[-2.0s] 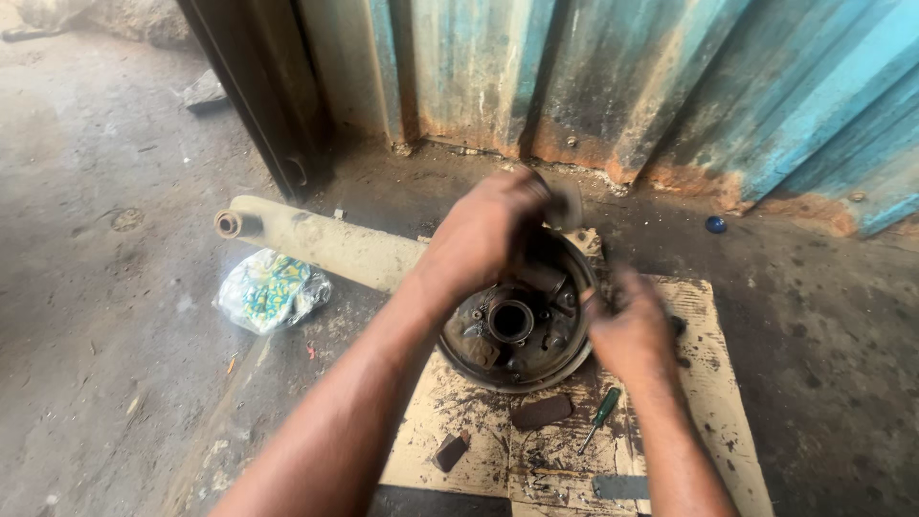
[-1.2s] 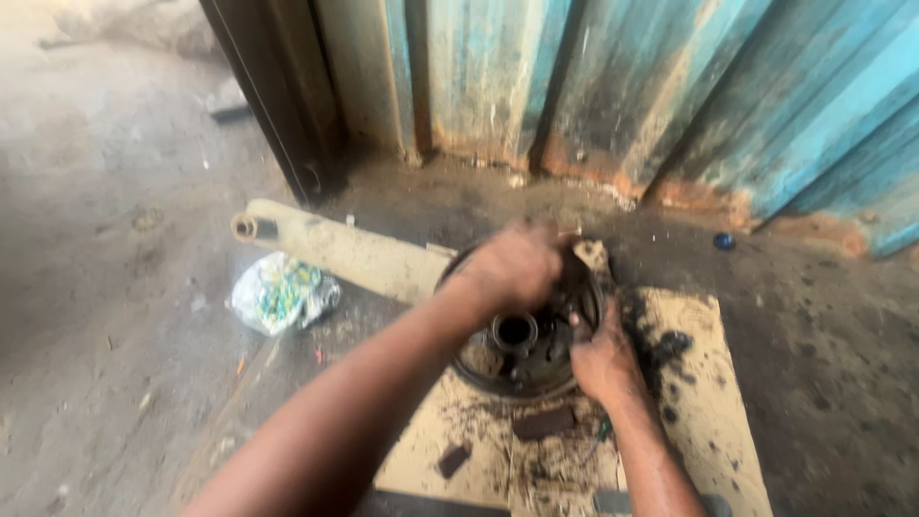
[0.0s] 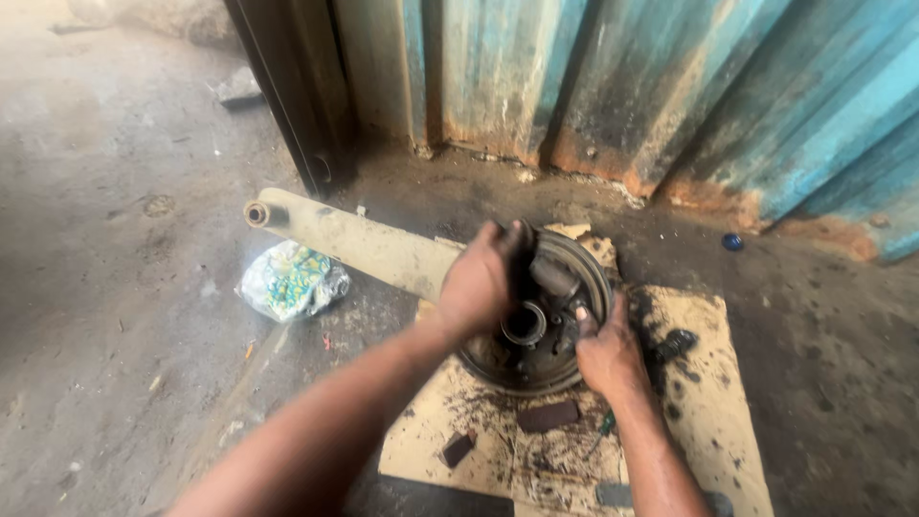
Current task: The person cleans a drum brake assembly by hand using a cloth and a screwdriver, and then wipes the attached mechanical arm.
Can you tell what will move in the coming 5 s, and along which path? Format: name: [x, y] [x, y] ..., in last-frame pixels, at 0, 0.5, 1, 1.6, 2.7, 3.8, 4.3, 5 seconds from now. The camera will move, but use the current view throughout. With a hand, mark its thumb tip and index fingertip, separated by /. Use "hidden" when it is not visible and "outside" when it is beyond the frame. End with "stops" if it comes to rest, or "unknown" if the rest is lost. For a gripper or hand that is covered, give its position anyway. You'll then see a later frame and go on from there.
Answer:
drum brake assembly with beige arm: [524, 309] [528, 309] [529, 308] [527, 310] [526, 311] [505, 309] [518, 310] [518, 312]
dark greasy cloth: [517, 256] [516, 256] [508, 300] [511, 307] [494, 331] [510, 267] [424, 261] [424, 262]
green-handled screwdriver: [603, 429] [603, 429] [603, 429] [603, 429] [603, 429] [616, 245] [526, 260] [579, 277]
left hand: [498, 268]/[522, 227] [507, 274]/[510, 247] [511, 311]/[557, 272] [510, 305]/[536, 274] [485, 338]/[487, 286] [505, 268]/[513, 213] [457, 293]/[458, 240] [462, 285]/[464, 243]
right hand: [585, 309]/[628, 284] [594, 318]/[630, 296] [597, 319]/[634, 297] [586, 307]/[631, 281] [642, 391]/[652, 402] [631, 265]/[641, 254] [529, 273]/[523, 255] [529, 283]/[532, 255]

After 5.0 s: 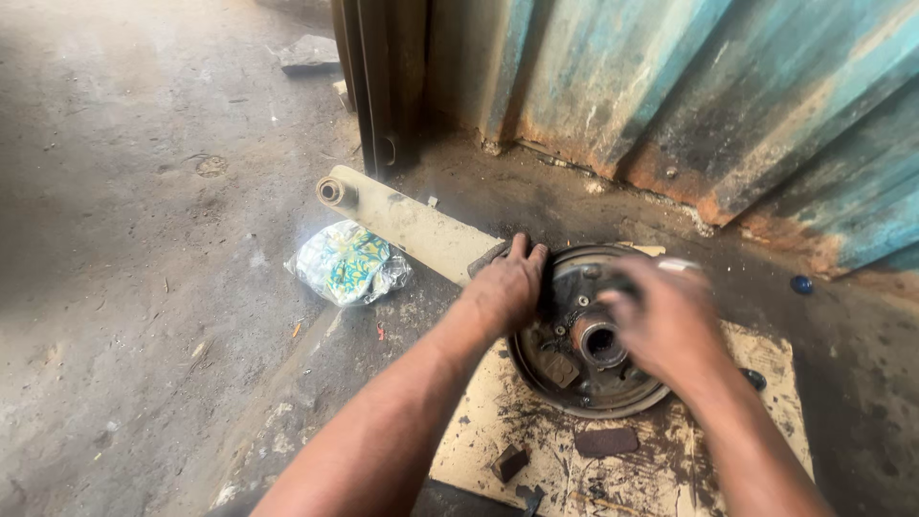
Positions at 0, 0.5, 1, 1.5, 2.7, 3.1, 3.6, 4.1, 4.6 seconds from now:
drum brake assembly with beige arm: [592, 330] [604, 325] [594, 328] [579, 330] [616, 338] stops
dark greasy cloth: [492, 260] [530, 266] [527, 292] [529, 287] [568, 393] [582, 358] [546, 382] [544, 352] [552, 360]
green-handled screwdriver: [683, 310] [726, 331] hidden hidden [624, 505] stops
left hand: [532, 290]/[537, 246] [568, 318]/[583, 308] [536, 280]/[515, 272] [534, 290]/[518, 279] [567, 383]/[582, 374] [550, 282]/[556, 261] [536, 361]/[531, 345] [539, 317]/[558, 297] [533, 313]/[542, 317]
right hand: [615, 303]/[620, 274] [728, 336]/[742, 308] [581, 322]/[566, 289] [581, 316]/[587, 290] [582, 439]/[598, 419] [625, 424]/[642, 420] [578, 404]/[583, 381] [530, 426]/[564, 373] [571, 433]/[590, 384]

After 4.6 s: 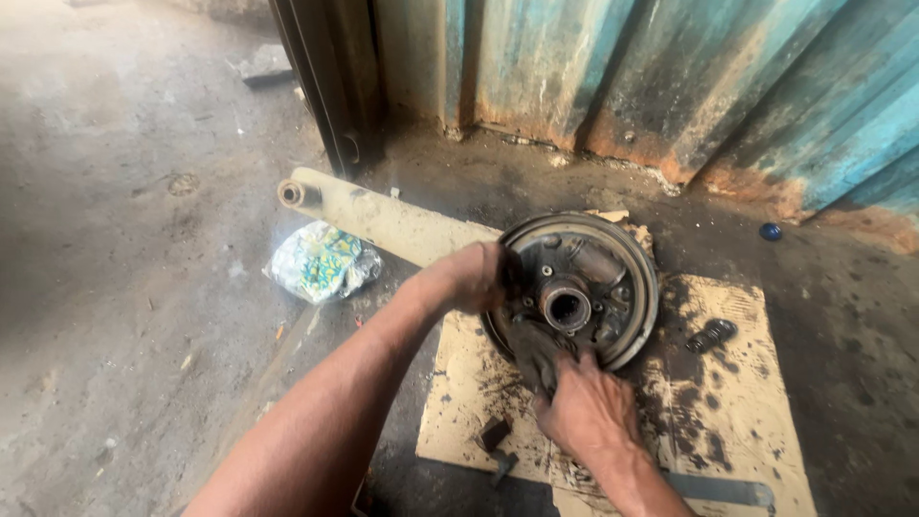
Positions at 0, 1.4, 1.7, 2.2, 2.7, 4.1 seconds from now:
dark greasy cloth: [528, 333] [513, 242] [509, 237] [526, 232] stops
green-handled screwdriver: [605, 462] [605, 462] [611, 406] [622, 314] [607, 325] [612, 325]
left hand: [504, 290]/[514, 293] [512, 252]/[513, 250] [518, 263]/[514, 239] [507, 251]/[515, 213] [520, 244]/[514, 216] [507, 244]/[515, 209]
right hand: [554, 401]/[570, 353] [645, 445]/[633, 414] [596, 424]/[605, 415] [632, 323]/[628, 306] [629, 339]/[630, 324] [633, 334]/[629, 325]

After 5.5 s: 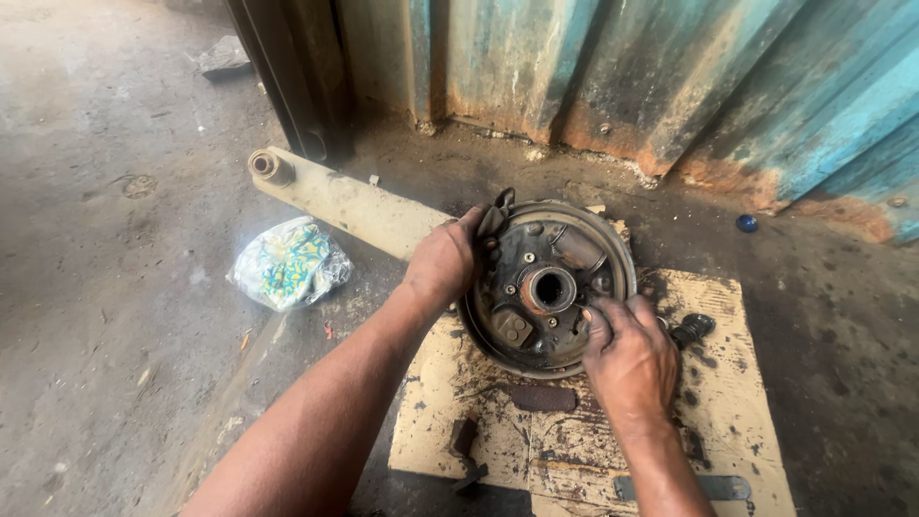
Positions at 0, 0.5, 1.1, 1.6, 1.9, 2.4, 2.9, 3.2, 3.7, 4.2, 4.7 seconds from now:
drum brake assembly with beige arm: [546, 287] [543, 285] [544, 285] [539, 295] [536, 292] stops
dark greasy cloth: [492, 223] [490, 220] [491, 221] [481, 232] [483, 230] [481, 230] [484, 227] [487, 225] [466, 235] [495, 297] [493, 289]
green-handled screwdriver: [589, 310] [586, 307] [586, 293] [585, 305] [583, 285] [535, 260] [574, 268] [598, 273] [642, 282] [616, 296] [545, 246]
left hand: [480, 237]/[481, 203] [484, 236]/[482, 206] [475, 234]/[480, 199] [482, 254]/[477, 208] [471, 254]/[480, 207] [471, 250]/[479, 208] [476, 244]/[477, 208] [479, 240]/[481, 205] [459, 263]/[445, 257] [492, 321]/[500, 247] [495, 304]/[507, 288]
right hand: [597, 312]/[603, 303] [596, 310]/[602, 304] [598, 297]/[604, 280] [581, 315]/[584, 299] [594, 305]/[586, 286] [549, 274]/[530, 259] [533, 256]/[499, 257] [510, 258]/[507, 277] [657, 289]/[654, 272] [637, 291]/[633, 286] [567, 273]/[548, 262]

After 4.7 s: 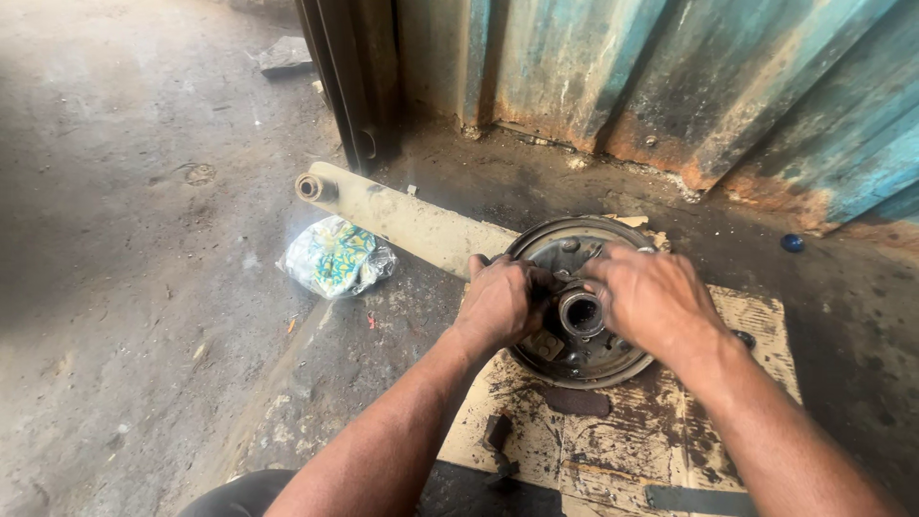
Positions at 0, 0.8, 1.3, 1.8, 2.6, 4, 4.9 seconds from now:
dark greasy cloth: [538, 294] [538, 296] [543, 297] [529, 306] [526, 312] [556, 276] [541, 276]
green-handled screwdriver: [595, 256] [582, 275] [612, 297] [559, 280] [615, 278] [645, 299] [688, 291]
left hand: [541, 309]/[553, 294] [523, 307]/[520, 300] [533, 305]/[517, 296] [526, 326]/[506, 319] [518, 307]/[531, 268] [563, 258]/[549, 227] [537, 297]/[580, 254]
right hand: [615, 284]/[596, 271] [609, 279]/[586, 270] [639, 312]/[622, 290] [607, 266]/[572, 263] [629, 282]/[622, 264] [649, 311]/[652, 306] [690, 292]/[697, 289]

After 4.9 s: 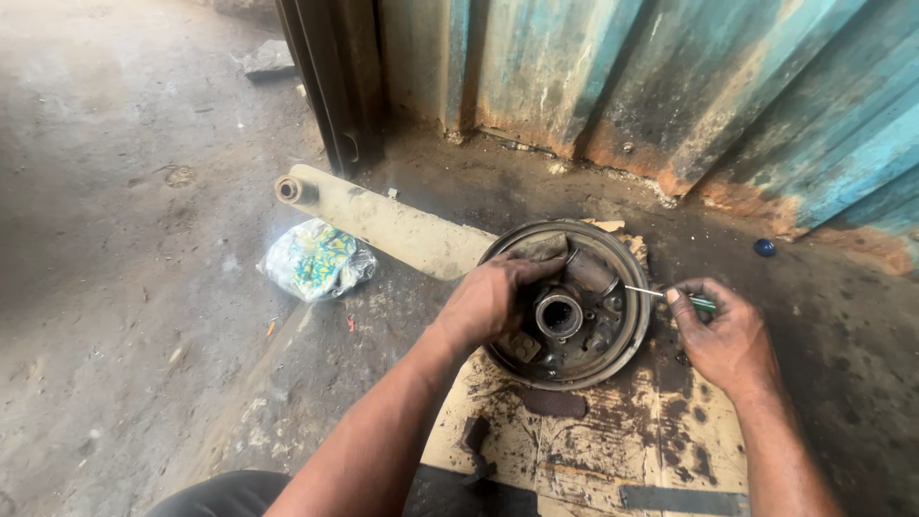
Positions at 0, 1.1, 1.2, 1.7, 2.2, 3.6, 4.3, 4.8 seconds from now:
drum brake assembly with beige arm: [559, 303] [566, 309] [563, 308] [563, 308] [566, 312] [573, 307] [535, 305] [545, 260]
dark greasy cloth: [528, 280] [542, 291] [539, 288] [539, 288] [497, 321] [504, 391] [504, 391] [505, 404]
green-handled screwdriver: [672, 296] hidden hidden hidden hidden hidden hidden [654, 339]
left hand: [524, 300]/[565, 259] [524, 312]/[552, 280] [528, 301]/[562, 267] [534, 301]/[552, 268] [504, 309]/[501, 304] [507, 300]/[501, 300] [516, 252]/[513, 240] [522, 203]/[503, 193]
right hand: [673, 296]/[680, 294] [661, 305]/[650, 296] [656, 306]/[646, 297] [660, 300]/[642, 294] [658, 296]/[645, 294] [606, 322]/[660, 276] [594, 332]/[650, 295] [551, 433]/[552, 410]

